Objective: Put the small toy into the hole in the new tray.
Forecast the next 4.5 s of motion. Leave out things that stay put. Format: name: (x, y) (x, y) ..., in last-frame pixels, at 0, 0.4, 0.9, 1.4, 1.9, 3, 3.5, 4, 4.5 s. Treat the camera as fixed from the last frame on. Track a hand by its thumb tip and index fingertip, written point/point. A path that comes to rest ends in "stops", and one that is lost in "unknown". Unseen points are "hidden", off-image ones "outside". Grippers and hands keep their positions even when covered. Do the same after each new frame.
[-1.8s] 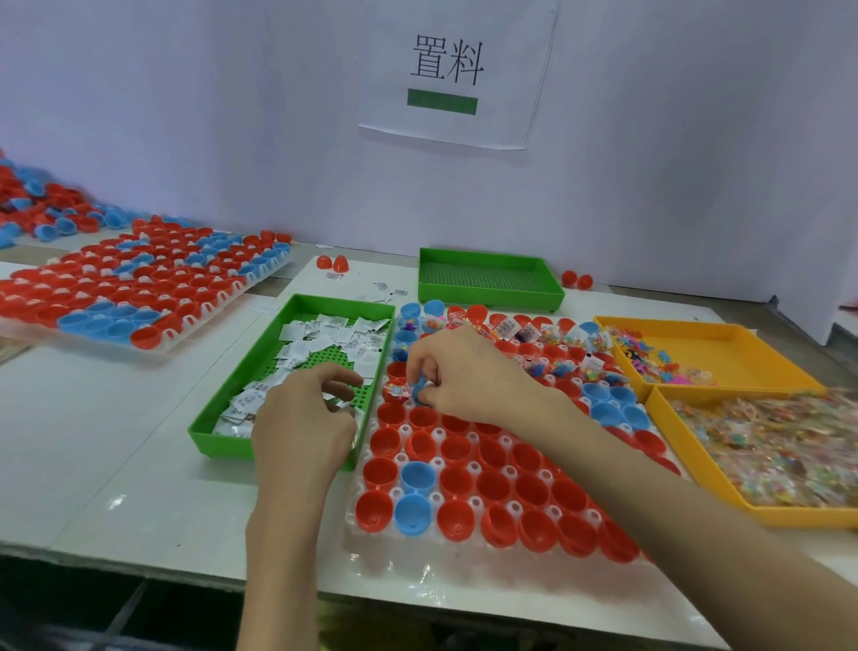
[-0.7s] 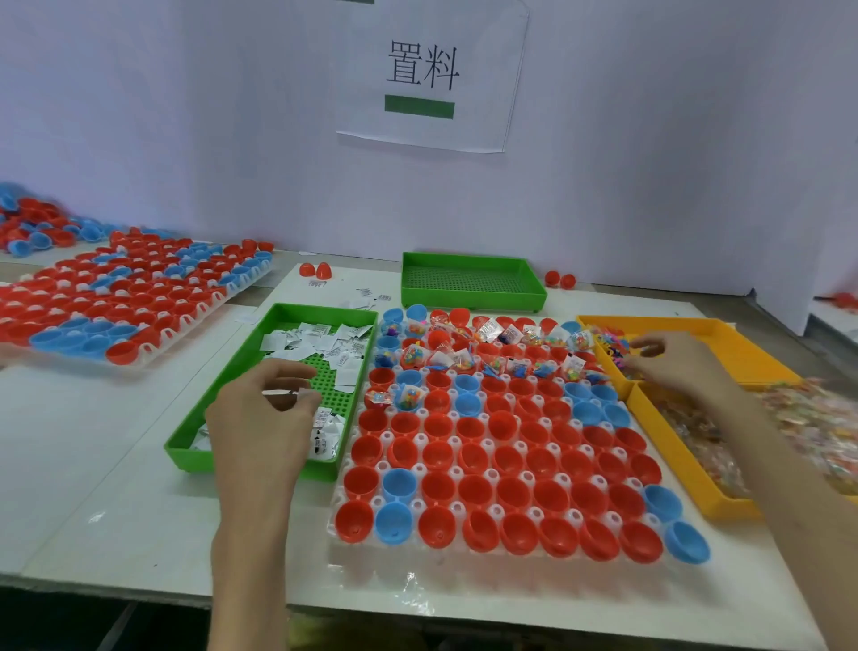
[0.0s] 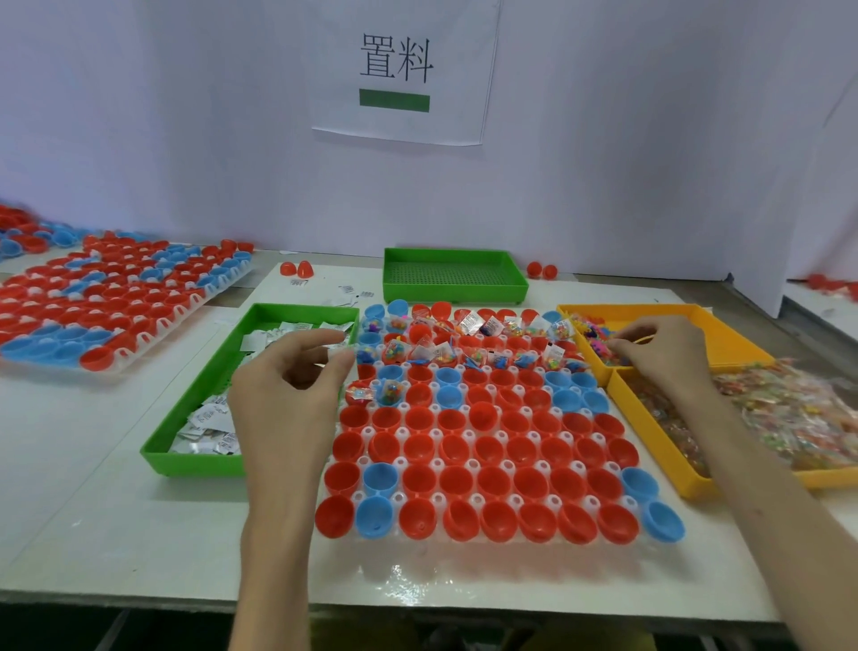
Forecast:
white paper slip: (335, 348) (363, 344) (366, 347) (435, 347) (472, 365) (457, 349) (487, 354) (453, 343) (367, 327)
clear bag of colorful toy parts: hidden hidden (631, 331) (612, 277) (484, 363) (454, 357) (489, 369) hidden hidden
small pink toy: hidden hidden hidden hidden hidden (615, 317) (477, 321) hidden hidden
left hand: (352, 347)/(348, 329) (366, 338)/(372, 339) (370, 343)/(376, 344) (436, 342)/(433, 331) (460, 340)/(476, 339) (460, 355)/(455, 340) (495, 370)/(482, 344) (474, 363)/(461, 335) (379, 335)/(378, 315)
right hand: (610, 338)/(612, 341) (621, 329)/(621, 329) (644, 324)/(630, 316) (618, 261)/(607, 247) (488, 347)/(481, 332) (617, 318)/(617, 315) (487, 352)/(483, 323) (470, 357)/(464, 323) (391, 335)/(383, 312)

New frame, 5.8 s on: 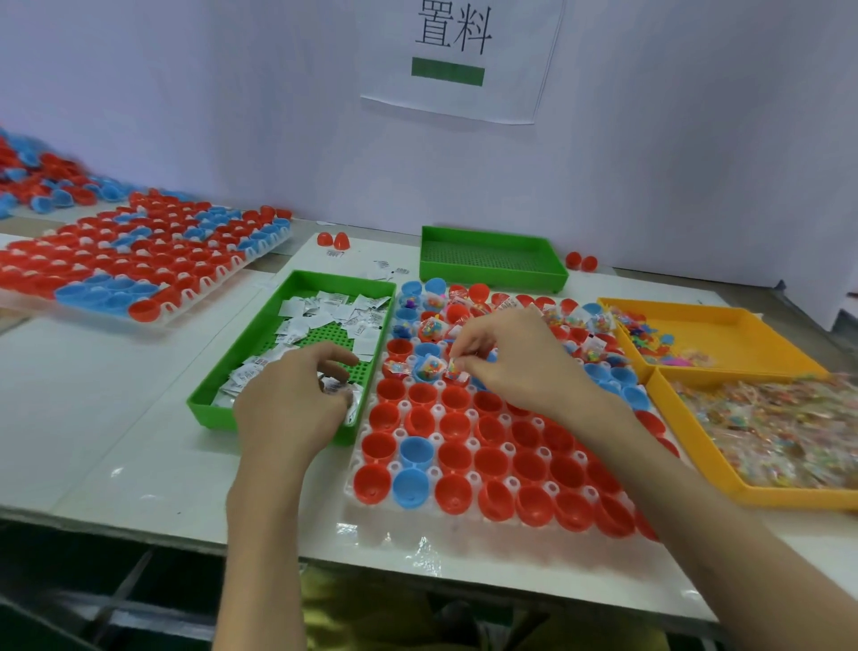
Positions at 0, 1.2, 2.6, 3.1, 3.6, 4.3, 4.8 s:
white paper slip: (456, 372) (449, 367) (474, 361) stops
white paper slip: hidden hidden (351, 332) (503, 314) (534, 353) (558, 359) (531, 344)
small green plastic toy: hidden hidden (647, 336) (635, 294) (541, 334) (551, 334) (536, 322)
left hand: (353, 386)/(359, 357) (324, 405)/(355, 359) (368, 333)/(394, 324) (492, 311)/(502, 289) (529, 328)/(547, 315) (540, 342)/(557, 307) (520, 322)/(528, 316)
right hand: (456, 358)/(445, 360) (462, 362)/(428, 352) (655, 334)/(658, 339) (651, 297)/(658, 272) (546, 333)/(554, 307) (577, 324)/(586, 300) (535, 356)/(541, 338)

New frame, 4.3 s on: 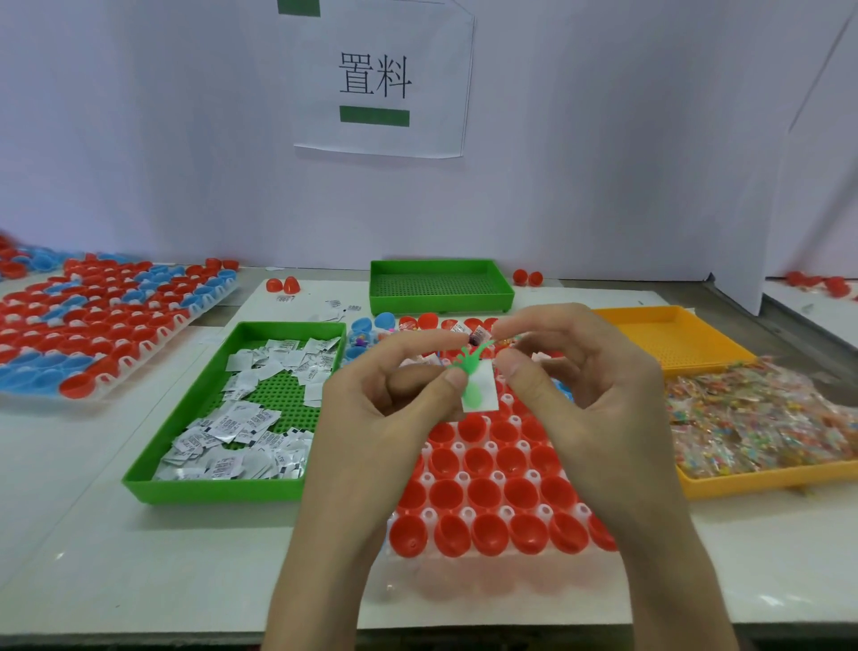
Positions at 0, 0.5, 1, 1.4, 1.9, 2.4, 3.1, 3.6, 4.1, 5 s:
white paper slip: (480, 389) (453, 378) (432, 369) (413, 361) (387, 351) (406, 361) (404, 355) (401, 346) (440, 357) (449, 359)
small green plastic toy: (469, 366) (455, 357) (464, 347) (441, 349) (376, 326) (398, 334) (410, 343) (407, 337) (441, 345) (447, 365)
clear bag of colorful toy parts: hidden hidden hidden hidden hidden hidden (564, 323) (566, 279) (462, 338) hidden
left hand: (462, 374)/(472, 339) (443, 357)/(448, 351) (454, 359)/(450, 366) (432, 355)/(429, 361) (372, 345)/(371, 333) (396, 353)/(387, 328) (437, 391)/(404, 321) (425, 366)/(395, 308) (442, 360)/(431, 327) (440, 368)/(429, 326)
right hand: (492, 353)/(494, 331) (456, 390)/(459, 372) (456, 380)/(466, 383) (440, 380)/(450, 382) (544, 352)/(536, 341) (601, 331)/(586, 324) (563, 331)/(555, 322) (562, 263)/(563, 271) (466, 333)/(464, 320) (440, 380)/(442, 350)

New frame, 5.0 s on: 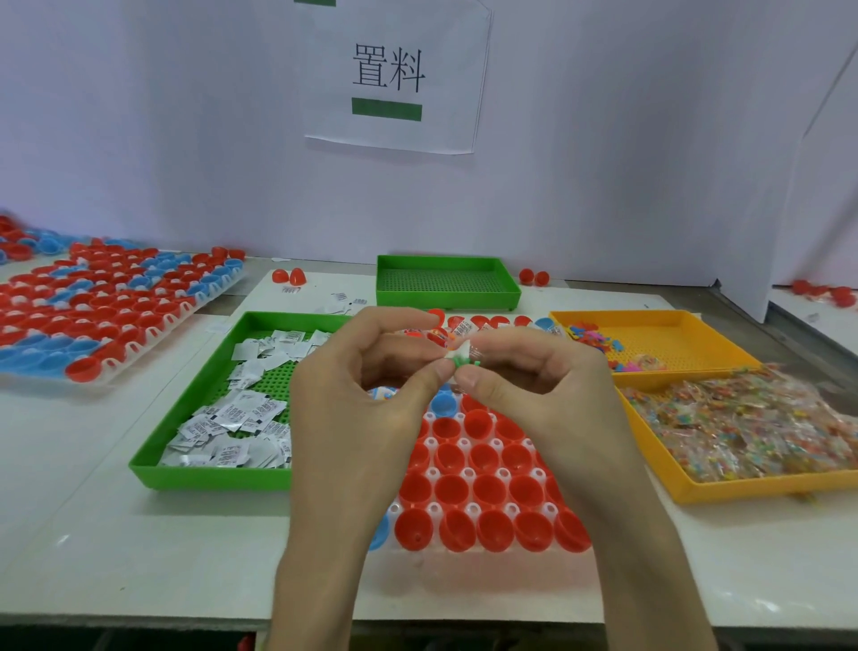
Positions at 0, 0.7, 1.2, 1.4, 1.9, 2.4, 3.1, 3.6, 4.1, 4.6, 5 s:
white paper slip: (464, 354) (454, 381) (433, 387) (435, 401) stops
small green plastic toy: (463, 360) (452, 385) (438, 388) (439, 406) hidden hidden hidden (443, 411) stops
left hand: (454, 363)/(445, 321) (431, 364)/(429, 343) (301, 331)/(309, 330) (301, 330)/(309, 331) (299, 332)/(306, 329) (319, 335)/(326, 331) (319, 335)/(326, 333) (315, 335)/(322, 333) stops
right hand: (453, 375)/(456, 345) (453, 394)/(460, 373) (434, 389)/(427, 378) (441, 396)/(430, 391) (450, 396)/(432, 401) (441, 396)/(428, 402) (429, 407)/(421, 391) (425, 372)/(414, 374) (406, 405)/(410, 400) (404, 392)/(409, 395) (402, 408)/(412, 401)

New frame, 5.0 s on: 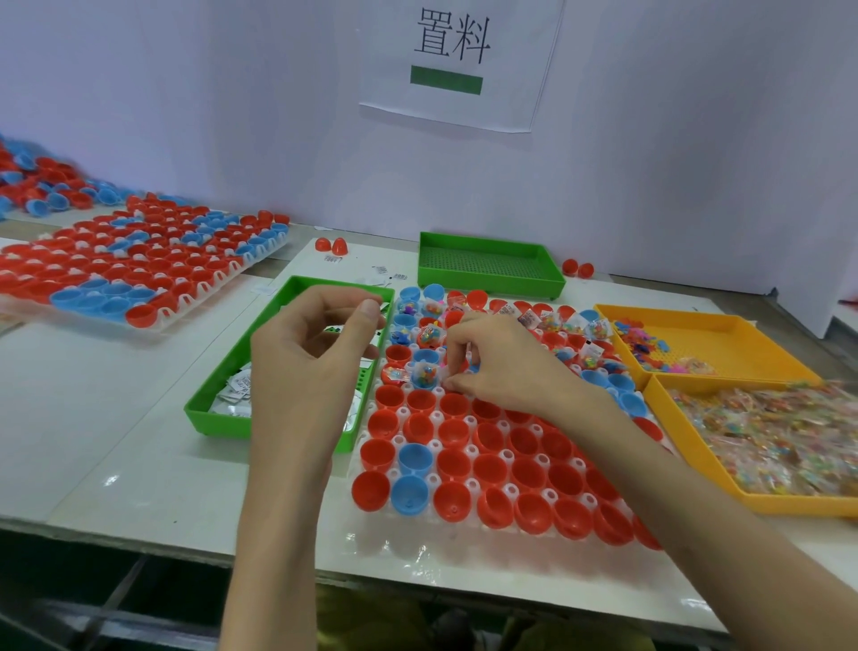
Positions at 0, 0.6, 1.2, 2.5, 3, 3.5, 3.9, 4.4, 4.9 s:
white paper slip: hidden hidden hidden (325, 352) (321, 356) (331, 328) (517, 334) (477, 326) (469, 320)
clear bag of orange toy parts: hidden hidden hidden (705, 359) (709, 366) (714, 342) (530, 347) (490, 333) (478, 316)
left hand: (369, 299)/(377, 298) (347, 299)/(357, 298) (344, 301)/(354, 299) (332, 341)/(321, 327) (333, 348)/(327, 330) (343, 324)/(336, 308) (502, 329)/(510, 315) (479, 330)/(485, 316) (464, 319)/(468, 307)
right hand: (442, 385)/(454, 378) (468, 322)/(469, 333) (484, 368)/(496, 374) (705, 356)/(718, 361) (717, 373)/(710, 361) (700, 336)/(707, 331) (532, 337)/(538, 319) (600, 298)/(584, 294) (643, 345)/(645, 347)

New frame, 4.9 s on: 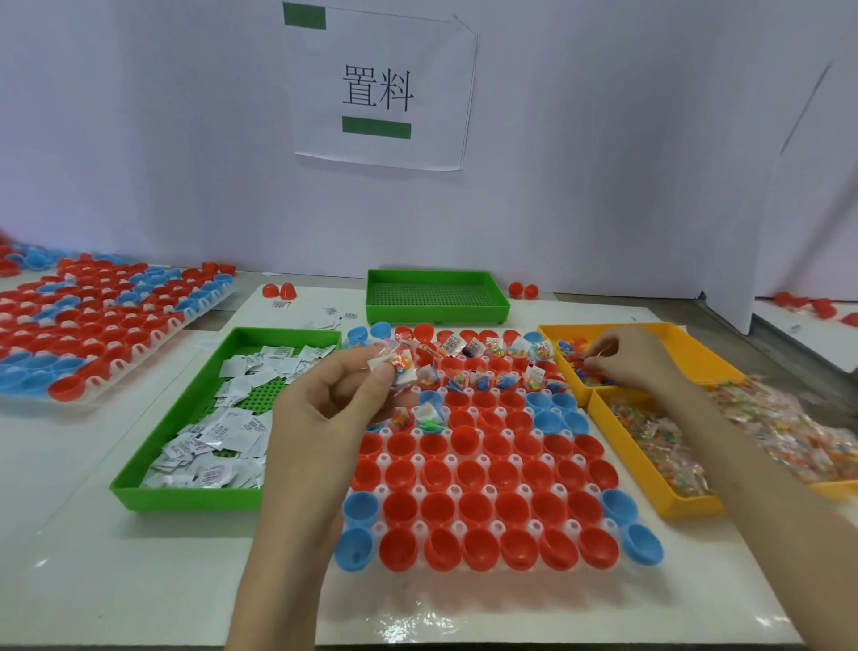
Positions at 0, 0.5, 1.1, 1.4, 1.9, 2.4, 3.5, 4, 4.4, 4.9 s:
white paper slip: (393, 365) (422, 368) (456, 384) (447, 388) (452, 374) (465, 405) (455, 416) (458, 414) stops
clear bag of orange toy parts: (401, 360) (426, 361) (460, 382) (454, 388) (456, 389) hidden hidden hidden (467, 416) (467, 416)
small purple toy: (585, 362) (552, 313) hidden hidden hidden hidden hidden hidden hidden hidden
left hand: (385, 366)/(393, 351) (415, 366)/(424, 356) (453, 386)/(449, 363) (448, 392)/(434, 381) (453, 389)/(453, 378) (322, 362)/(328, 355) (317, 366)/(323, 358) (303, 367)/(308, 357) (282, 422)/(282, 404) (276, 442)/(290, 424)
right hand: (585, 361)/(587, 362) (563, 307)/(547, 298) (472, 370)/(460, 354) (476, 369)/(446, 366) (459, 381)/(455, 363) (459, 398)/(458, 394) (454, 420)/(443, 411) (451, 419)/(448, 408) (531, 325)/(525, 328) (586, 373)/(582, 373)

